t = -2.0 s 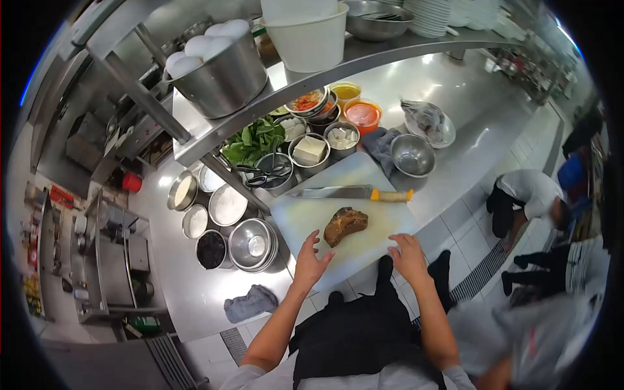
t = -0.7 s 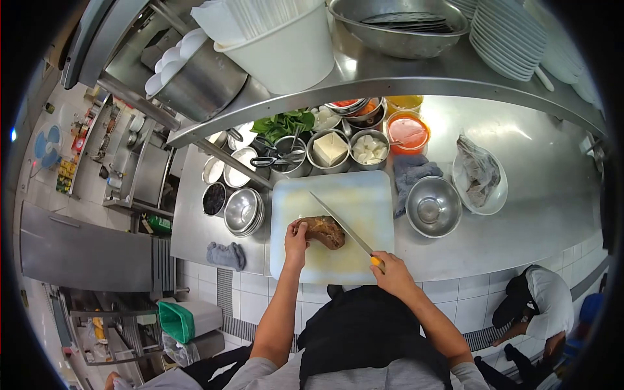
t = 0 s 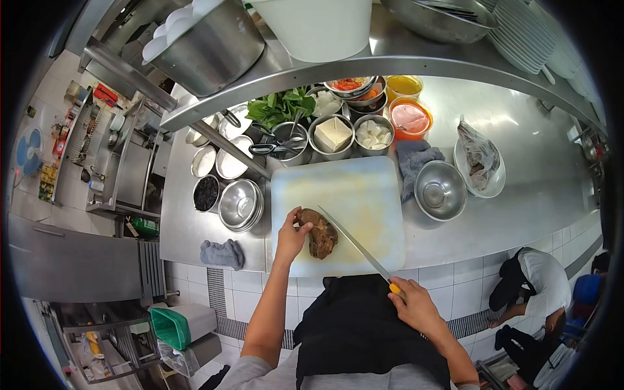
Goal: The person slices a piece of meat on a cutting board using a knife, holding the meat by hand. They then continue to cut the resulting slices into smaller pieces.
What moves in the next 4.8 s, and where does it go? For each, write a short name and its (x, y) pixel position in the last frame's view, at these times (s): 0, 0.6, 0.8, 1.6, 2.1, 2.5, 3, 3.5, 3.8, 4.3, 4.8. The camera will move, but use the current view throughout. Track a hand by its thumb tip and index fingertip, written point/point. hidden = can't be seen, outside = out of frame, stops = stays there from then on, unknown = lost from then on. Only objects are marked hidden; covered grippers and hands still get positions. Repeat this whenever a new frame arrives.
long knife with yellow handle: (365, 253) (355, 259) (353, 259) (345, 249) (347, 247) (341, 236) (351, 244) (349, 232) (365, 244) (368, 240) (363, 237)
small meat trimmings: hidden hidden hidden hidden hidden hidden hidden (342, 223) (346, 220) (353, 215) (353, 215)
left hand: (311, 222)/(300, 210) (312, 222)/(297, 218) (313, 220)/(297, 217) (313, 221)/(298, 219) (312, 222)/(296, 216) (313, 220)/(299, 219) (312, 222)/(298, 218) (313, 221)/(298, 218) (311, 223)/(296, 218) (310, 232)/(294, 226) (317, 248)/(307, 232)
right hand: (391, 295)/(393, 279) (382, 313)/(385, 294) (379, 314)/(384, 293) (375, 300)/(379, 281) (378, 293)/(380, 275) (369, 276)/(369, 259) (385, 282)/(385, 266) (378, 265)/(375, 251) (394, 277)/(392, 265) (390, 279)/(390, 263) (384, 276)/(386, 260)

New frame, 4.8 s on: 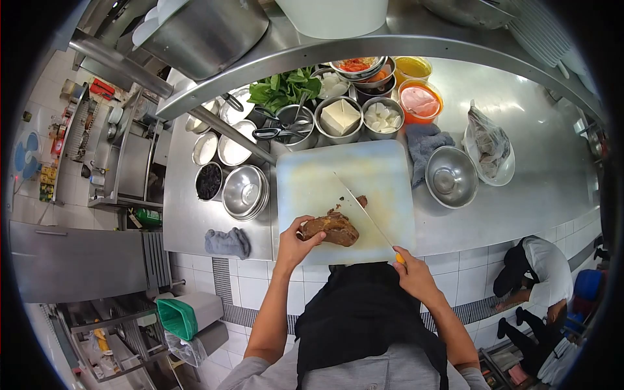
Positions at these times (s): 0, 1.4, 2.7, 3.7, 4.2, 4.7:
long knife with yellow handle: (374, 224) (341, 225) (345, 210) (360, 222) (365, 221) (376, 222)
large chunk of brown cooked meat: (331, 229) (319, 212) (327, 207) (330, 205) (329, 210) (316, 216)
left hand: (326, 236)/(315, 219) (318, 220)/(302, 201) (326, 213)/(316, 193) (328, 212)/(318, 192) (322, 223)/(312, 203) (302, 233)/(292, 215)
right hand: (395, 264)/(396, 248) (370, 268)/(368, 249) (371, 251)/(371, 233) (385, 268)/(385, 249) (383, 258)/(383, 242) (397, 268)/(397, 250)

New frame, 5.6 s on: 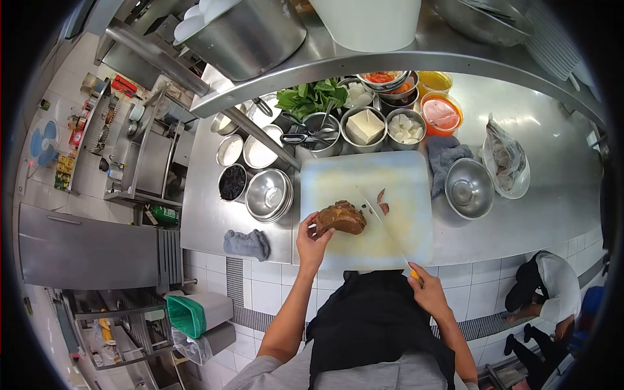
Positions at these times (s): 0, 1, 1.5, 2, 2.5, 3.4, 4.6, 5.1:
large chunk of brown cooked meat: (340, 218) (371, 214) (348, 220) (345, 218) (343, 219) (351, 216) stops
left hand: (332, 231)/(317, 214) (369, 230)/(364, 197) (345, 233)/(348, 207) (333, 230)/(323, 209) (315, 222)/(311, 211) (353, 226)/(359, 214) stops
right hand: (409, 279)/(411, 264) (412, 278)/(413, 263) (412, 279)/(413, 265) (419, 285)/(419, 270) (418, 288)/(419, 274) (403, 272)/(405, 260) (408, 279)/(408, 268) (416, 269)/(413, 262)

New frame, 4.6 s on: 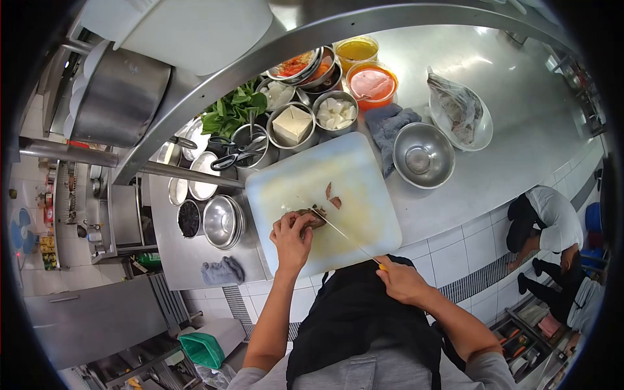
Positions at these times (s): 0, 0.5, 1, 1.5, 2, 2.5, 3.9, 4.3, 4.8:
long knife with yellow handle: (355, 243) (356, 227) (382, 225) (387, 221) (391, 219) (393, 217) (357, 200) (344, 250) (362, 241)
large chunk of brown cooked meat: (305, 220) (304, 221) (294, 227) stops
small meat trimmings: (332, 199) (332, 199) (332, 200) (335, 196) (337, 192) (267, 190) (212, 372) hidden hidden
left hand: (308, 231)/(311, 218) (308, 231)/(309, 220) (327, 208)/(326, 182) (338, 206)/(328, 183) (338, 197)/(335, 189) (274, 193)/(267, 187) (213, 374)/(215, 371) (212, 335)/(210, 330) (297, 267)/(278, 241)
right hand: (378, 270)/(376, 258) (384, 258)/(380, 250) (409, 257)/(403, 250) (417, 247)/(409, 244) (422, 240)/(413, 240) (425, 239)/(415, 237) (378, 225)/(378, 222) (353, 275)/(357, 270) (373, 273)/(377, 262)

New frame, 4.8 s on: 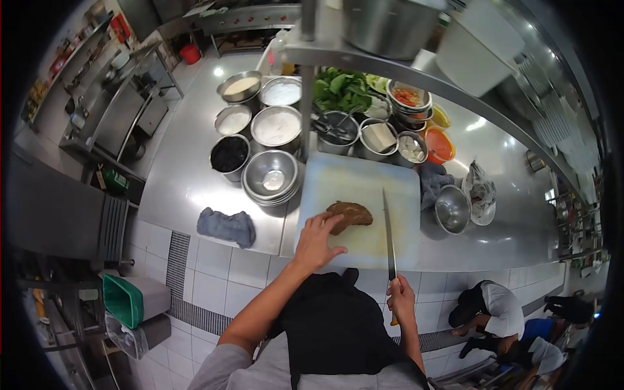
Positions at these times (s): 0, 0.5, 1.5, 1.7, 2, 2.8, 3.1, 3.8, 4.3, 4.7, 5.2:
long knife with yellow handle: (391, 252) (399, 241) (395, 236) (394, 236) (394, 236) (393, 236) (392, 234) (394, 236) (395, 237) (391, 243) (392, 243)
left hand: (343, 250)/(342, 218) (348, 220)/(340, 198) (344, 219)/(354, 209) (341, 224)/(349, 210) (348, 226)/(353, 206) (355, 229)/(362, 205) (358, 224)/(359, 194) (349, 230)/(353, 208) (360, 227)/(365, 213) (357, 218)/(360, 206) (341, 211)/(345, 206)
right hand: (394, 280)/(394, 275) (415, 274)/(412, 268) (406, 270)/(405, 264) (404, 271)/(404, 264) (403, 271)/(403, 265) (402, 271)/(402, 264) (402, 271)/(402, 265) (402, 274)/(404, 265) (406, 276)/(407, 266) (401, 281)/(403, 270) (400, 283)/(405, 269)

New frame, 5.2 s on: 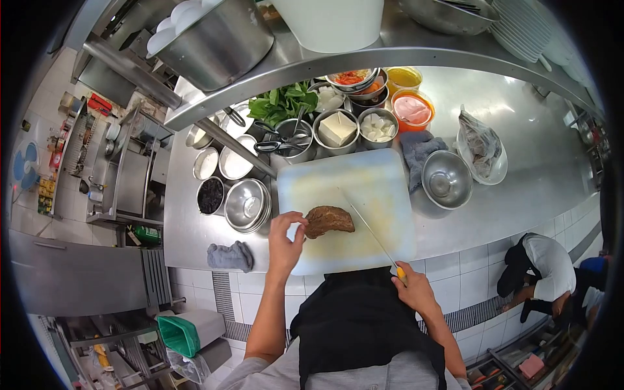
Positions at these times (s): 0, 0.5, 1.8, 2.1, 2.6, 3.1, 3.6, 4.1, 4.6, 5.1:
long knife with yellow handle: (377, 239) (371, 247) (375, 254) (362, 236) (378, 253) (363, 237) (375, 253) (372, 252) (379, 253) (396, 241)
left hand: (300, 226)/(301, 221) (333, 231)/(339, 221) (334, 229)/(341, 218) (333, 230)/(341, 217) (334, 231)/(341, 219) (334, 231)/(342, 219) (333, 230)/(342, 219) (327, 227)/(336, 215) stops
right hand: (393, 281)/(398, 263) (392, 290)/(397, 273) (392, 290)/(398, 282) (384, 277)/(391, 268) (394, 284)/(401, 278) (383, 276)/(389, 269) (388, 282)/(393, 274) (389, 284)/(394, 278) (399, 288)/(402, 282) (410, 288)/(414, 282)

